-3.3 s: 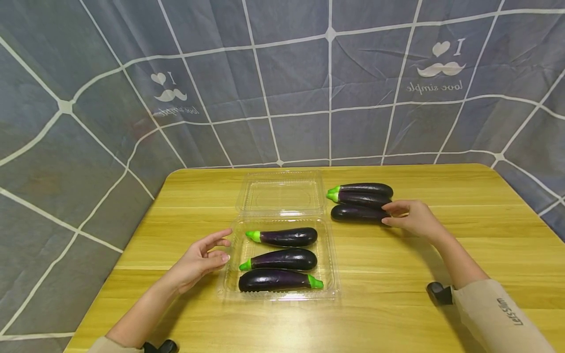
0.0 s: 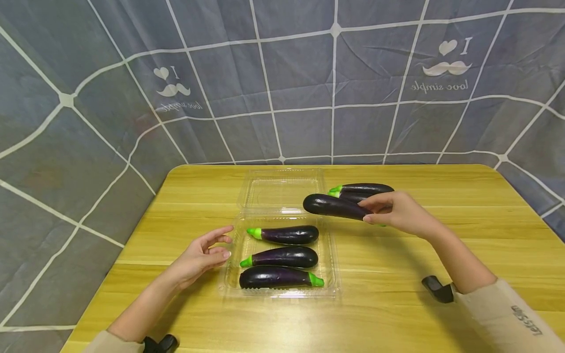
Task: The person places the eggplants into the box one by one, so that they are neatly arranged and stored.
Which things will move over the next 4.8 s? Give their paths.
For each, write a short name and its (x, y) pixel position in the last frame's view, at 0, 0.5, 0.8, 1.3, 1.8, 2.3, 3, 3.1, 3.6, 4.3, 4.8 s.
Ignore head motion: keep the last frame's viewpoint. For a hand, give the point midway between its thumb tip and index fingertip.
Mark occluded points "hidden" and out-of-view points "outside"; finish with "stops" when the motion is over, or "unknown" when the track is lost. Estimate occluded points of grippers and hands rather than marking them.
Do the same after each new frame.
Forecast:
dark purple eggplant with green stem: (339, 207) (327, 206) (319, 208) (310, 213) (300, 217) (293, 222) (289, 225) (288, 225) (285, 226) stops
right hand: (359, 213) (347, 211) (340, 212) (330, 216) (318, 219) (309, 222) (302, 224) (301, 224) (298, 225) (297, 226) (305, 222)

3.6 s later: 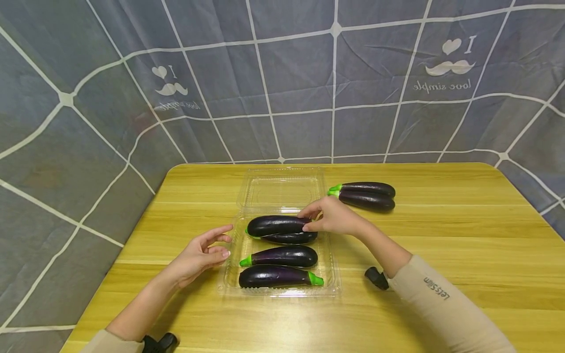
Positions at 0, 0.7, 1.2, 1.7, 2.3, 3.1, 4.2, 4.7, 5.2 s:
right hand: (297, 225) (296, 226) (304, 222) (319, 214) (341, 210) (369, 203) (385, 202) stops

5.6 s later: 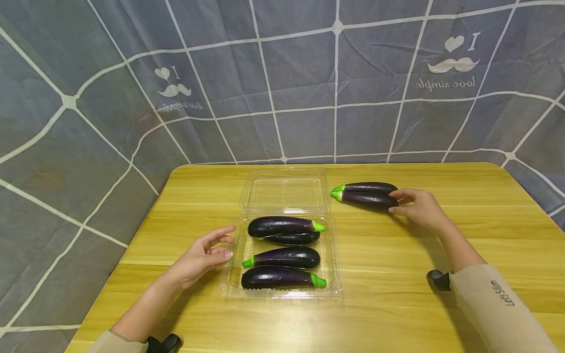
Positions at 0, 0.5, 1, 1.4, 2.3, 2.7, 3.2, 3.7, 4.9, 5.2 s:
dark purple eggplant with green stem: (366, 199) (367, 196) (366, 197) (367, 199) (368, 202) (372, 202) (376, 198) (376, 194) (356, 205) (349, 208)
right hand: (387, 202) (385, 202) (384, 203) (385, 204) (390, 205) (394, 205) (400, 203) (402, 202) (385, 206) (378, 208)

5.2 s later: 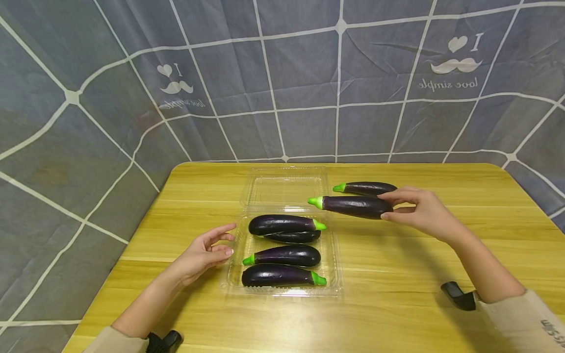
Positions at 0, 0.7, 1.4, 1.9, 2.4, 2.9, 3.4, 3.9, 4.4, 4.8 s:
dark purple eggplant with green stem: (352, 206) (333, 214) (315, 224) (302, 231) (292, 234) (287, 238) stops
right hand: (378, 208) (360, 215) (341, 224) (327, 230) (316, 233) (308, 237) (306, 236) (306, 235) (314, 229) (325, 221)

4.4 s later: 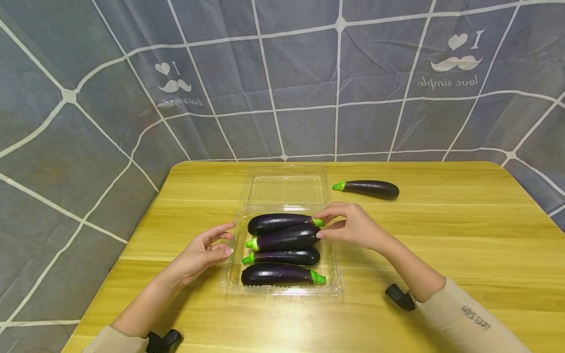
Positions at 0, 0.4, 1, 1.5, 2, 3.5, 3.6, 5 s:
right hand: (313, 228) (324, 220) (344, 211) (361, 201) (376, 195) (388, 190) (389, 190) (380, 185)

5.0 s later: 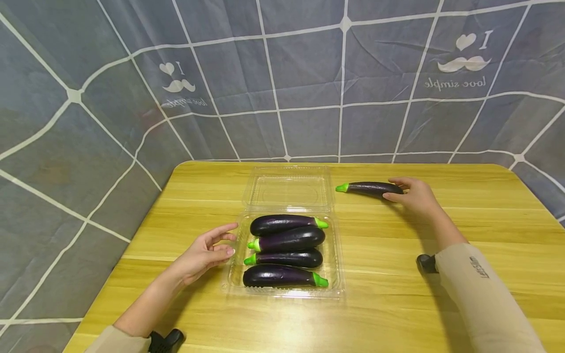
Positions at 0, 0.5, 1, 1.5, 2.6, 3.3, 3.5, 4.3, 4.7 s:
slender dark purple eggplant with green stem: (372, 188) (372, 189) (372, 190) (372, 188) (375, 195) (370, 202) (368, 206) (338, 228) (316, 248)
right hand: (384, 187) (382, 189) (384, 190) (383, 191) (390, 197) (387, 206) (385, 209) (357, 230) (336, 248)

